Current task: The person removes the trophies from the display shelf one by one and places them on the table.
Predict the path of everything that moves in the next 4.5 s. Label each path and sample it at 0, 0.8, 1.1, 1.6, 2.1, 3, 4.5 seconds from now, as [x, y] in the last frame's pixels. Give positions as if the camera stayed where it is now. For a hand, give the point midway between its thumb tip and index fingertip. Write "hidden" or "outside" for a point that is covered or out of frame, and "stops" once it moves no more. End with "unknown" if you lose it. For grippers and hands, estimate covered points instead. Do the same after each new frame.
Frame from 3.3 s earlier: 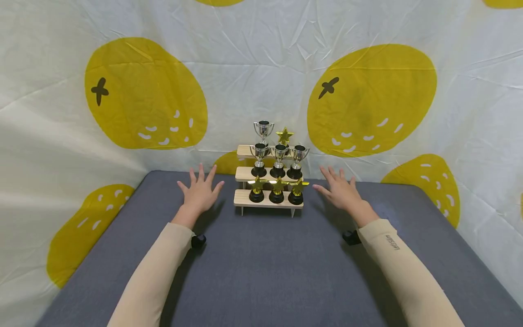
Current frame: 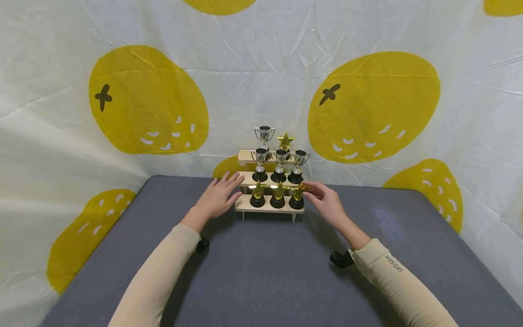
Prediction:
gold star trophy: [297, 196] [297, 196] [297, 196] [299, 197] [300, 199] [311, 196] [328, 197]
right hand: [308, 188] [308, 188] [308, 189] [310, 190] [311, 191] [322, 189] [339, 190]

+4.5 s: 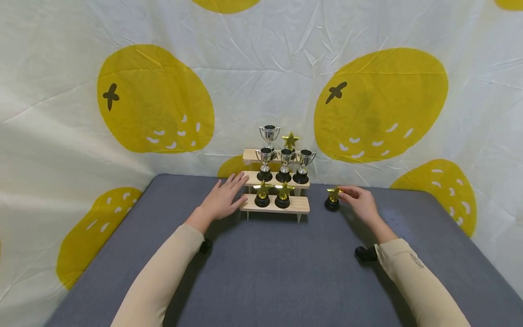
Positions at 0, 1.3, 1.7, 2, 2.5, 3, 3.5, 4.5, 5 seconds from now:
right hand: [345, 191] [342, 186] [339, 186] [339, 187] [340, 188] [350, 186] [352, 183] [327, 186] [311, 189]

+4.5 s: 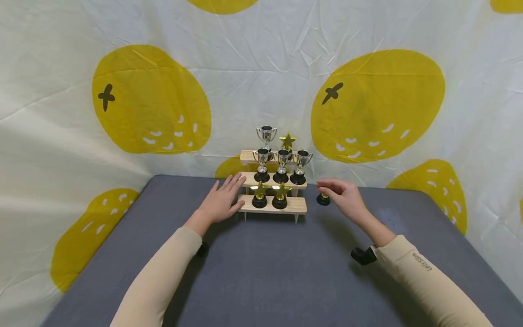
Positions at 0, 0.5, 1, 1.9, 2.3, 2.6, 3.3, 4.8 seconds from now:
gold star trophy: [280, 195] [280, 195] [280, 195] [280, 195] [280, 196] [279, 196] [286, 196] [319, 194]
right hand: [323, 186] [308, 190] [300, 192] [291, 191] [289, 191] [290, 190] [297, 189] [331, 187]

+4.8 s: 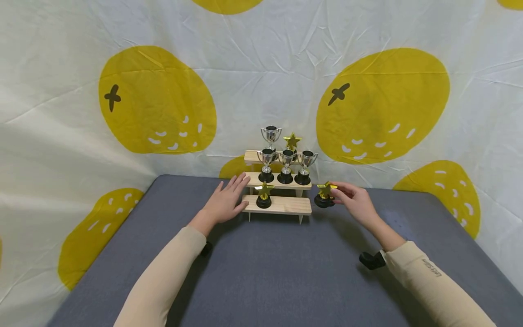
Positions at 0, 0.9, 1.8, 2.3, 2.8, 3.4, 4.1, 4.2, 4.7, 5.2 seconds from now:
gold star trophy: [324, 194] [339, 195] [353, 194] [351, 195] stops
right hand: [336, 187] [353, 188] [367, 187] [365, 188] [363, 191] [362, 193] [363, 193] [363, 193] [366, 192] [382, 189]

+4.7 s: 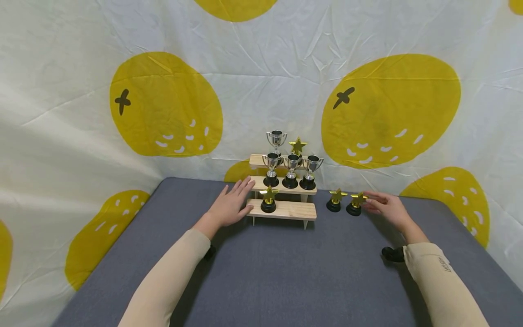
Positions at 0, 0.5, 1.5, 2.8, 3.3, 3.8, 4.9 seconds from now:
right hand: [372, 197] [389, 195] [360, 186] [296, 191] [287, 192] [281, 192] [282, 190]

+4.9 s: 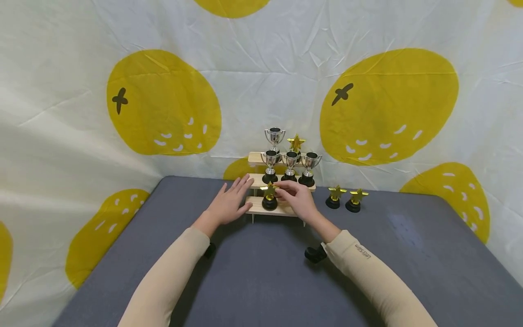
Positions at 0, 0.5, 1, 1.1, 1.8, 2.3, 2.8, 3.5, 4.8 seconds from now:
gold star trophy: [270, 196] [277, 195] [293, 195] [297, 195] [315, 195] [327, 194] [339, 194] [358, 195] [378, 201]
right hand: [280, 188] [289, 187] [304, 188] [308, 188] [329, 187] [341, 187] [354, 187] [373, 188] [394, 195]

